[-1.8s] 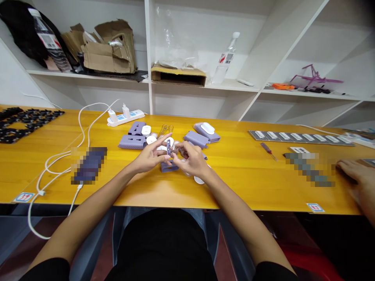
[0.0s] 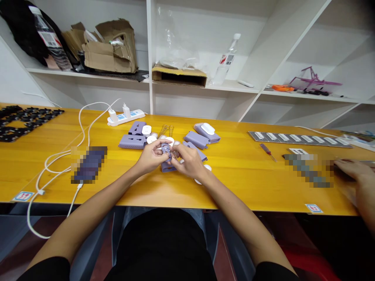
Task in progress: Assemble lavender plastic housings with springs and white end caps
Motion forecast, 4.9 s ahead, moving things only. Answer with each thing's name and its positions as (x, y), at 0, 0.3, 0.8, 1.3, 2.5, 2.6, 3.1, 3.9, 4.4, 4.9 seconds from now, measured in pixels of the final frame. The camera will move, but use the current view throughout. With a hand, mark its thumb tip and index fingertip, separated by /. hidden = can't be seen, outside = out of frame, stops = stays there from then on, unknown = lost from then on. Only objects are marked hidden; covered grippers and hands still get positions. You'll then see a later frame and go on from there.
small flat lavender slider plate: (166, 150) (167, 151) (165, 153) (157, 147) (161, 149) (160, 149) (160, 149) (160, 149) (164, 149) (169, 149)
left hand: (171, 156)/(171, 143) (172, 158)/(173, 145) (173, 155)/(174, 147) (167, 142)/(161, 143) (170, 151)/(167, 149) (170, 150)/(166, 148) (170, 150)/(166, 147) (170, 151)/(166, 148) (171, 152)/(169, 148) (171, 153)/(172, 154)
right hand: (172, 157)/(171, 153) (172, 158)/(174, 158) (174, 156)/(172, 156) (174, 156)/(173, 157) (172, 159)/(170, 156) (171, 160)/(171, 157) (170, 160)/(173, 162) stops

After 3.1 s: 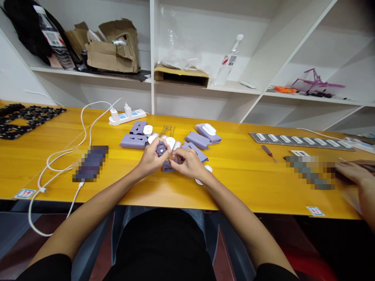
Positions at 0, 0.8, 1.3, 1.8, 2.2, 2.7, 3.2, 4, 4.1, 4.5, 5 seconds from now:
small flat lavender slider plate: (161, 149) (161, 149) (165, 149) (170, 148) (173, 151) (172, 152) (171, 151) (173, 148) stops
left hand: (171, 150)/(167, 147) (171, 150)/(167, 148) (172, 152)/(170, 147) (172, 153)/(173, 154) (173, 156)/(175, 158) (173, 157)/(172, 163) (174, 159)/(173, 161) (173, 154)/(170, 162) (172, 153)/(170, 160) stops
right hand: (171, 160)/(174, 162) (173, 162)/(175, 162) (174, 161)/(175, 162) (173, 162)/(176, 163) (173, 161)/(176, 163) (174, 161)/(178, 164) (172, 163)/(176, 163) (169, 162)/(173, 158) (169, 161)/(172, 158) (168, 160)/(172, 158) (171, 158)/(173, 150)

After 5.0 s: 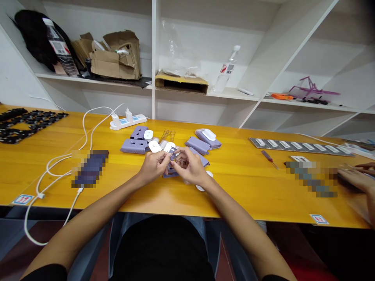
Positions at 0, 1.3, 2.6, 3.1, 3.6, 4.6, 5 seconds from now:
left hand: (173, 156)/(171, 163) (174, 161)/(173, 164) (171, 156)/(173, 154) (170, 155)/(172, 153) (171, 155)/(174, 151) (174, 158)/(173, 141) (174, 157)/(171, 145)
right hand: (171, 163)/(174, 155) (173, 161)/(174, 155) (177, 157)/(170, 150) (176, 159)/(169, 150) (175, 159)/(169, 148) (177, 156)/(172, 149) (180, 153)/(180, 142)

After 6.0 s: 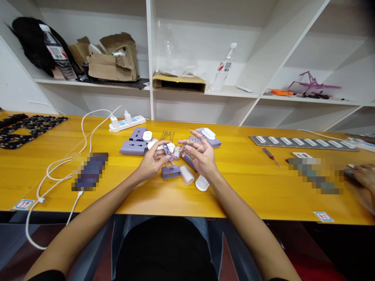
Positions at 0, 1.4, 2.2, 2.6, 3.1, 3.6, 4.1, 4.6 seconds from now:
small flat lavender slider plate: (168, 151) (169, 153) (170, 154) (164, 149) (159, 146) (160, 147) (162, 148) (163, 151)
metal coil spring: (186, 146) (192, 158) (192, 152) (182, 140) (168, 130) (171, 132) (179, 137) (176, 147)
short lavender housing cap: (171, 172) (171, 172) (171, 172) (171, 172) (171, 172) (173, 168) (200, 142) (200, 141)
left hand: (173, 156)/(170, 144) (172, 162)/(173, 146) (174, 163)/(176, 148) (170, 154)/(167, 143) (163, 146)/(157, 139) (164, 147)/(157, 140) (169, 151)/(164, 143) (172, 157)/(168, 145)
right hand: (185, 147)/(188, 132) (172, 157)/(173, 152) (172, 155)/(174, 152) (178, 150)/(179, 145) (175, 163)/(175, 161) (172, 170)/(176, 165) (203, 134)/(201, 139) (206, 134)/(202, 138)

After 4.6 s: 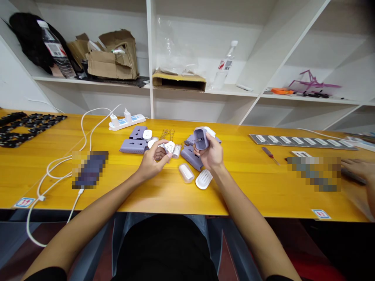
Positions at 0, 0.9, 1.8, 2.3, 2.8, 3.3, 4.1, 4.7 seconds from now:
small flat lavender slider plate: (163, 149) (163, 149) (162, 151) (159, 149) (162, 158) (180, 155) (178, 171) (164, 193)
metal coil spring: (176, 146) hidden hidden hidden hidden (182, 162) (182, 162) (168, 182)
short lavender housing cap: (200, 140) (196, 141) (192, 143) (189, 145) (190, 145) (202, 141) (194, 147) (176, 165)
left hand: (172, 155)/(168, 144) (173, 156)/(170, 143) (171, 156)/(169, 143) (169, 151)/(162, 145) (158, 142)/(161, 141) (182, 178)/(188, 168) (169, 172)/(171, 169) (166, 166)/(164, 164)
right hand: (206, 132)/(202, 137) (197, 134)/(194, 132) (193, 136)/(192, 138) (190, 140)/(191, 140) (192, 139)/(191, 140) (205, 135)/(202, 134) (195, 140)/(193, 143) (174, 159)/(174, 162)

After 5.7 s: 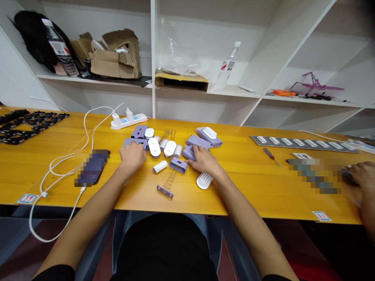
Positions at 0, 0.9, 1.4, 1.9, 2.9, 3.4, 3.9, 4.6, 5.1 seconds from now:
translucent white plastic insert: (160, 166) (159, 167) (158, 168) (160, 167) (196, 142) (186, 145) (182, 147) (182, 149) (181, 150)
long lavender housing body: (190, 154) (178, 166) (161, 142) (164, 144) (163, 145) (163, 146) (164, 146) (165, 149) (165, 149)
left hand: (143, 151)/(141, 151) (171, 163)/(183, 150) (158, 149)/(157, 132) (159, 152)/(159, 133) (158, 152)/(160, 134) (158, 153)/(161, 135) (158, 153)/(161, 136) (157, 155)/(163, 137) (156, 156)/(162, 138)
right hand: (187, 160)/(192, 150) (182, 146)/(170, 155) (168, 167)/(159, 167) (168, 167)/(157, 163) (206, 134)/(202, 135) (189, 144)/(189, 135) (185, 146)/(186, 140) (185, 146)/(184, 143) (182, 147)/(184, 144)

